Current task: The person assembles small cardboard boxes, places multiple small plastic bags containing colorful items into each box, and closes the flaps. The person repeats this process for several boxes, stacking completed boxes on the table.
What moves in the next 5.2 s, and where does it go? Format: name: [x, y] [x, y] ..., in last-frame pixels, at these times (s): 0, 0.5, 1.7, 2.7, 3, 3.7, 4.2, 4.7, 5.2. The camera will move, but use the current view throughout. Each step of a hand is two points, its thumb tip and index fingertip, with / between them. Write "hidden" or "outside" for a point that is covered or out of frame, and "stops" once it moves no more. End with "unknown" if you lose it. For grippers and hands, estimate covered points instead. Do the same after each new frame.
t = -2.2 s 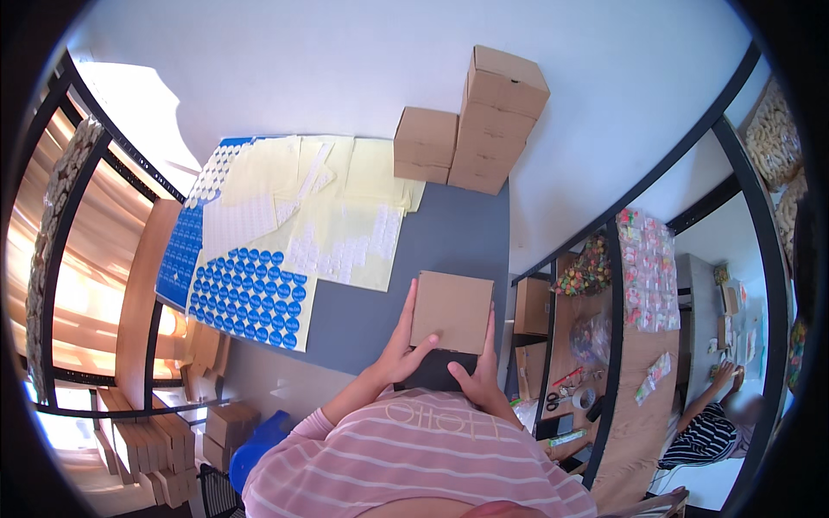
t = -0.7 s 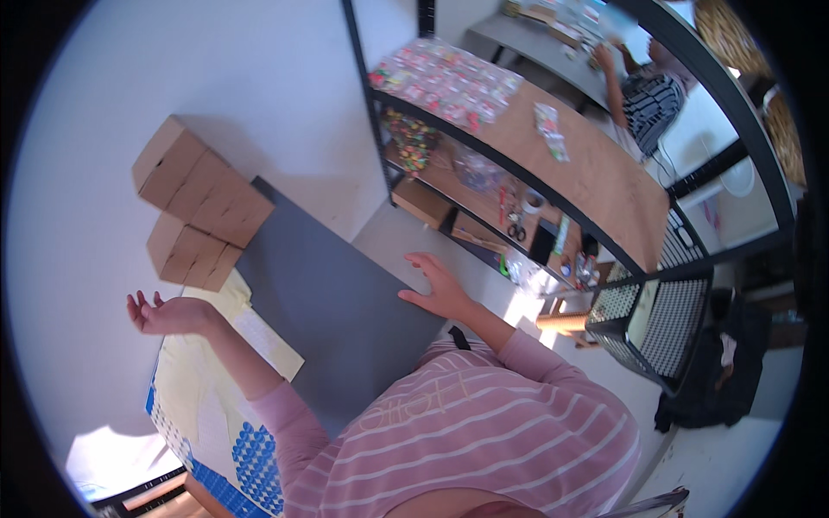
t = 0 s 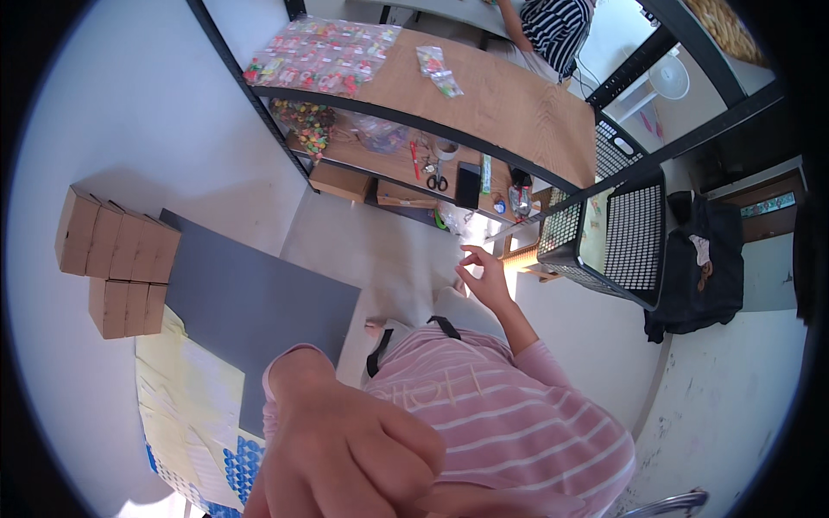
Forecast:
left hand: outside [642, 245]/[630, 211] [552, 266]/[551, 252] [409, 441]/[395, 442] [426, 461]/[421, 468] [436, 485]/[447, 488] [446, 472]/[449, 475] [454, 480]/[452, 481] [454, 484]/[456, 482]
right hand: [458, 270]/[461, 249] [557, 256]/[558, 249] [538, 258]/[537, 253] [394, 410]/[382, 420] [365, 444]/[357, 450] [374, 470]/[370, 466] [339, 475]/[335, 473] [319, 470]/[314, 465] [321, 472]/[316, 468]

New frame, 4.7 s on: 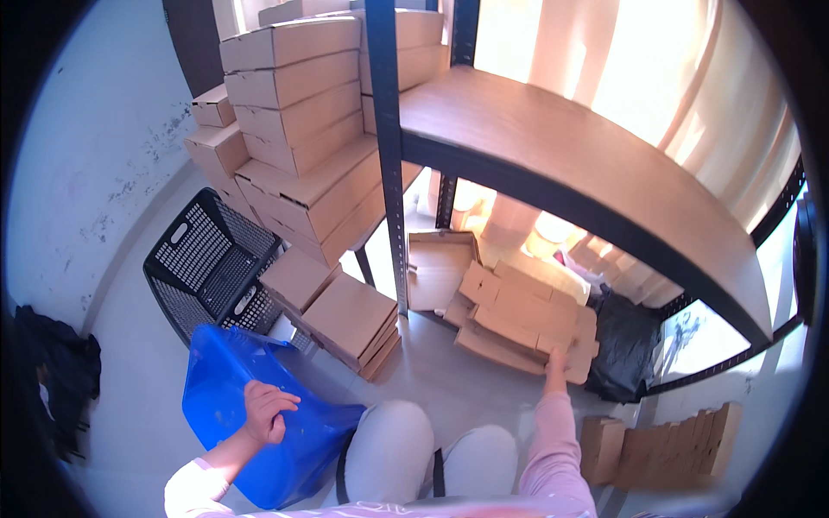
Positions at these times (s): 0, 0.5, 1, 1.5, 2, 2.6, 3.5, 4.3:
foldable cardboard box blank: [525, 308] [526, 311] [519, 306] [514, 310] [496, 422] hidden hidden hidden
left hand: [283, 418]/[289, 411] [280, 415]/[279, 409] [286, 415]/[291, 407] [299, 416]/[301, 411] [377, 423]/[343, 363] unknown
right hand: [553, 345]/[556, 349] [552, 346]/[558, 351] [555, 330]/[556, 330] [540, 350]/[557, 340] [535, 427]/[548, 412] unknown

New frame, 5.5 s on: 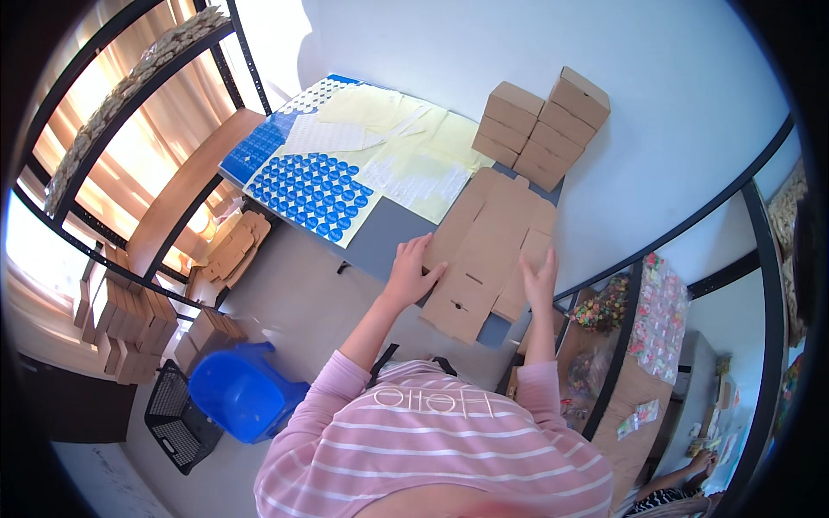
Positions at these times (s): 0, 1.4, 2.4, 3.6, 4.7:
foldable cardboard box blank: [490, 253] [470, 220] [266, 287] [171, 295] [164, 200]
flat cardboard box blank: [492, 256] hidden [468, 256] [468, 256] hidden
left hand: [440, 264]/[427, 233] [425, 257]/[422, 205] [222, 339]/[245, 306] [179, 368]/[163, 332] [154, 245]/[154, 230]
right hand: [524, 260]/[551, 246] [523, 270]/[513, 241] [341, 280]/[316, 277] [222, 300]/[220, 292] [196, 197]/[194, 197]

